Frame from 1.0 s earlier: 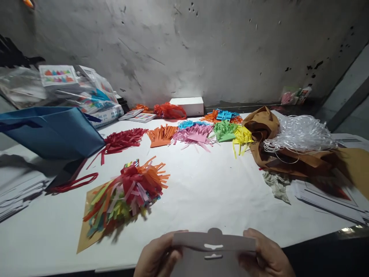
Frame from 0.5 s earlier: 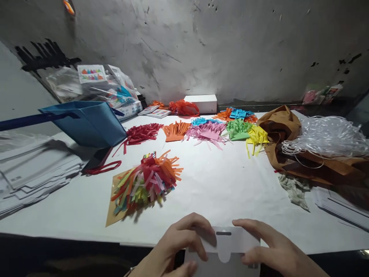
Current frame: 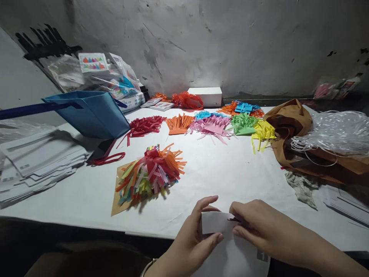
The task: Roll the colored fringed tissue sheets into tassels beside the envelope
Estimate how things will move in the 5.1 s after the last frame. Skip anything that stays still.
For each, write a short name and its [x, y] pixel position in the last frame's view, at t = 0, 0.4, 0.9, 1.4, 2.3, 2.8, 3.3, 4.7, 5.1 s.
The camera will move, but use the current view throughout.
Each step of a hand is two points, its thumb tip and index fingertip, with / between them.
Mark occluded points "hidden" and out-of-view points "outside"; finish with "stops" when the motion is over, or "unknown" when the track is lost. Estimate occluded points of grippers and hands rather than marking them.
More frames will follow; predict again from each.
white printed packaging envelope: [231, 252] [233, 252] [233, 254] [234, 253] [189, 239] [91, 241] [84, 230] [131, 236] [143, 235]
multicolored fringed tissue bundle: [151, 174] [151, 174] [151, 174] [151, 174] [151, 174] [151, 174] [178, 159] [180, 156] [180, 156]
brown sticker sheet: [122, 192] [122, 192] [122, 192] [122, 192] [122, 192] [122, 192] [147, 184] [214, 233] [221, 237]
left hand: [222, 235]/[215, 200] [225, 239]/[218, 201] [228, 238]/[219, 202] [224, 229]/[221, 207] [185, 243]/[195, 232] [62, 234]/[85, 228] [122, 166]/[117, 172] [198, 225]/[209, 227] [210, 222]/[214, 231]
right hand: [236, 229]/[239, 230] [235, 226]/[238, 229] [238, 226]/[238, 226] [237, 237]/[243, 231] unknown

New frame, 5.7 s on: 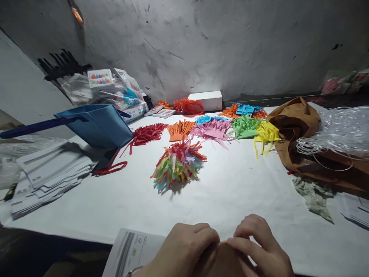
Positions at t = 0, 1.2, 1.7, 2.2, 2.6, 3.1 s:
white printed packaging envelope: [140, 254] [118, 264] [122, 243] [221, 259] [225, 264] [221, 265]
brown sticker sheet: [222, 262] [172, 235] [96, 199] [129, 196] stops
left hand: [208, 245]/[215, 255] [156, 198]/[157, 209] [144, 168]/[151, 168] [219, 227]/[201, 237] [227, 222]/[220, 232] [226, 227]/[223, 235]

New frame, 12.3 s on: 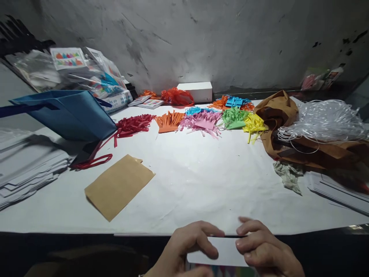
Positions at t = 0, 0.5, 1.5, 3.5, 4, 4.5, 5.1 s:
white printed packaging envelope: [222, 260] [223, 256] [221, 251] [218, 252] hidden hidden [140, 210]
brown sticker sheet: [119, 186] [119, 186] [119, 186] [119, 186] [119, 186] [110, 202] [165, 192]
left hand: [217, 269]/[218, 258] [217, 259]/[220, 233] [212, 243]/[217, 230] [204, 237]/[209, 235] [123, 235]/[132, 237] unknown
right hand: [251, 258]/[248, 263] outside/[232, 237] [241, 252]/[225, 224] unknown

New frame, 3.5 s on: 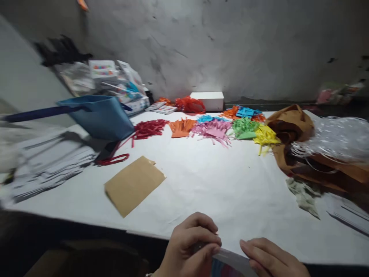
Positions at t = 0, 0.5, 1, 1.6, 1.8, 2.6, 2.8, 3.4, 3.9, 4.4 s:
white printed packaging envelope: [231, 265] hidden hidden [154, 212] [164, 211] [168, 211] [158, 210] [159, 210] [169, 206] [221, 239]
brown sticker sheet: [134, 185] [134, 185] [126, 200] [177, 196] [183, 196] [183, 195] [178, 191] [177, 190] [142, 176] [142, 176]
left hand: [217, 247]/[222, 246] [139, 234]/[146, 237] unknown

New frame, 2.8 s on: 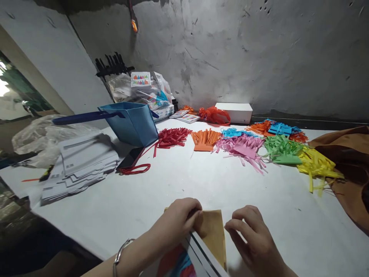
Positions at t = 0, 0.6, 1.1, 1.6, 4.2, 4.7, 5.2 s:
white printed packaging envelope: [184, 260] [185, 260] outside outside hidden hidden hidden
brown sticker sheet: [210, 233] [209, 232] [176, 220] [176, 220] [176, 220] hidden hidden
yellow fringed tissue sheets: [317, 165] [317, 165] [317, 165] [317, 165] [317, 165] [317, 165] [310, 156]
left hand: [197, 216]/[202, 221] [197, 210]/[201, 214] [214, 249]/[218, 233] outside [270, 158]/[268, 157] [313, 141]/[308, 138] [308, 168]/[305, 165]
right hand: [233, 225]/[225, 223] [232, 228]/[226, 232] [246, 265]/[251, 207] unknown

